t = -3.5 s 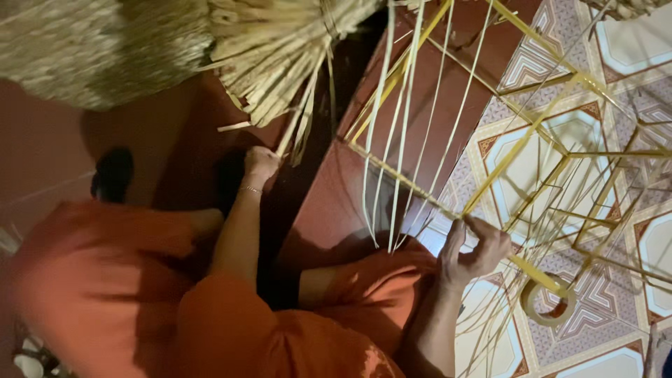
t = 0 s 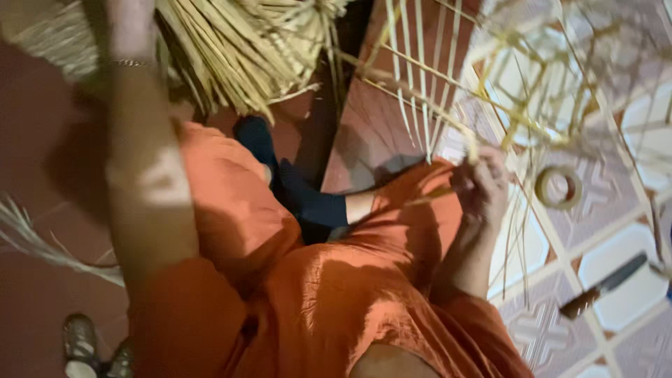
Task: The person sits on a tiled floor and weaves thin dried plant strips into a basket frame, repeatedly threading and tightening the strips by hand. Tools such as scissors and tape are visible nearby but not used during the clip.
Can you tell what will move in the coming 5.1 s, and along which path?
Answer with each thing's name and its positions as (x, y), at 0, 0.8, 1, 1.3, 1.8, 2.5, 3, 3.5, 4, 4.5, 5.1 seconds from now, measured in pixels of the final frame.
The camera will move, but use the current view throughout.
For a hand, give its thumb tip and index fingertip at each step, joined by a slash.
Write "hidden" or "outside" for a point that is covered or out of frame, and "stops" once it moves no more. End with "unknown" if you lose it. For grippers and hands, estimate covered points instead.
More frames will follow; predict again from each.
yellow-taped wire basket frame: (483, 79) (557, 104) (557, 104) (557, 104) (528, 95) (528, 95) (538, 93) (527, 94) (522, 87) (513, 85) (512, 89)
wide flat dried plant strip: hidden (448, 142) (436, 154) (433, 183) (434, 182) (432, 181) (443, 189) (448, 201) (535, 153) (498, 118) (489, 111)
right hand: (483, 166)/(476, 160) (482, 226)/(483, 218) (481, 218)/(485, 206) (472, 154)/(467, 146) (456, 148)/(452, 150) (459, 133)/(457, 127) (462, 136)/(464, 132) (472, 140)/(474, 137) (606, 120)/(590, 102) (562, 104)/(547, 112) (566, 108)/(559, 97)

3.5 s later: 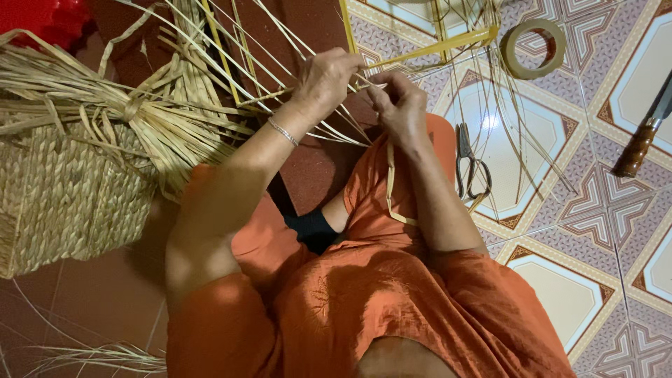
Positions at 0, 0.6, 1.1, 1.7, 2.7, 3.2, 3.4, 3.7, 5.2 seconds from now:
yellow-taped wire basket frame: (352, 44) (340, 41) (337, 40) (339, 44) (349, 37) (344, 42) (344, 41) (339, 41) (346, 38)
wide flat dried plant strip: (391, 163) (434, 71) (389, 40) (367, 48) (407, 73) (377, 26) (383, 27) (388, 59) (396, 20)
left hand: (353, 63)/(362, 62) (347, 65)/(353, 59) (335, 70)/(352, 67) (338, 77)/(358, 71) (352, 70)/(354, 52) (345, 65)/(347, 73) (345, 66)/(347, 70) (351, 71)/(360, 63) (348, 64)/(364, 58)
right hand: (372, 89)/(373, 83) (458, 9)/outside outside outside outside unknown

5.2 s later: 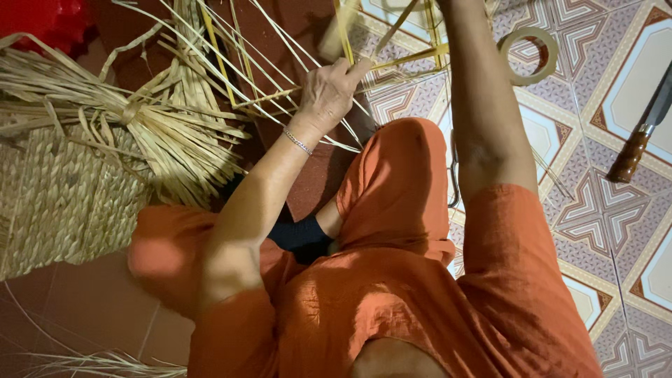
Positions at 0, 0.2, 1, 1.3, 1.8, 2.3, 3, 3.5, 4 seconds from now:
yellow-taped wire basket frame: (346, 44) (342, 44) (333, 34) (321, 37) (336, 21) (338, 18) (332, 35) stops
wide flat dried plant strip: (397, 25) (400, 57) (365, 55) stops
thin pale plant strip: hidden hidden hidden (494, 100) (492, 94) (507, 97) (349, 80) (316, 61) (334, 82)
left hand: (349, 69)/(365, 63) (346, 68)/(358, 70) (343, 55)/(349, 48) (338, 62)/(342, 59) (346, 57)/(352, 51) (349, 55)/(355, 46) (332, 46)/(336, 40) (288, 34)/(292, 33) (317, 5)/(324, 16)

